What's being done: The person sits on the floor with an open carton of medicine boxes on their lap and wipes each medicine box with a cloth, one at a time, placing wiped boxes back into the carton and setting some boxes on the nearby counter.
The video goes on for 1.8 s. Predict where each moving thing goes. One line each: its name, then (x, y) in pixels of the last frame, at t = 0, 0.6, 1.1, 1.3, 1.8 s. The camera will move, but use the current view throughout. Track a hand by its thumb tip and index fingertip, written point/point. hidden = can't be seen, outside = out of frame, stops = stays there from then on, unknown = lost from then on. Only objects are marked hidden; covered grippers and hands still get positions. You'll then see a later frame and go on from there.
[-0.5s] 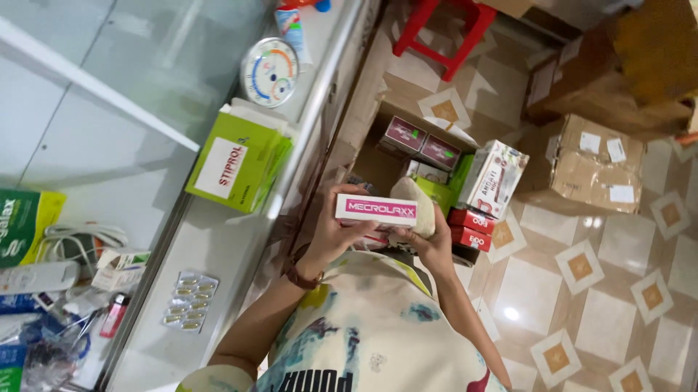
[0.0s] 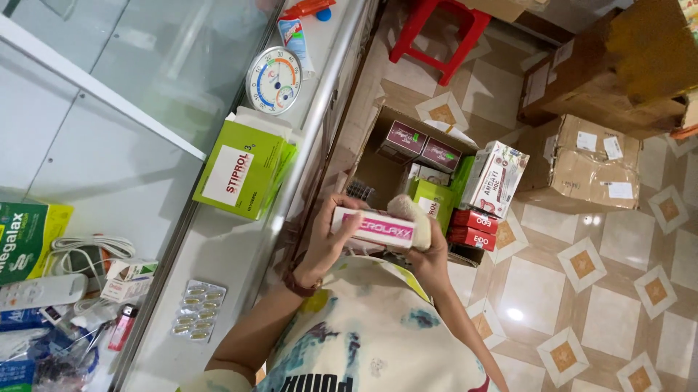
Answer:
beige wiping cloth: (411, 218) (429, 233) (443, 232) (490, 234) (423, 225)
left hand: (358, 213)/(352, 207) (379, 233)/(365, 206) (371, 226)/(362, 200) (339, 191)/(359, 189) (336, 200)/(366, 181)
right hand: (398, 242)/(410, 216) (423, 238)/(441, 219) (491, 238)/(477, 207) (524, 245)/(514, 211) (425, 234)/(420, 220)

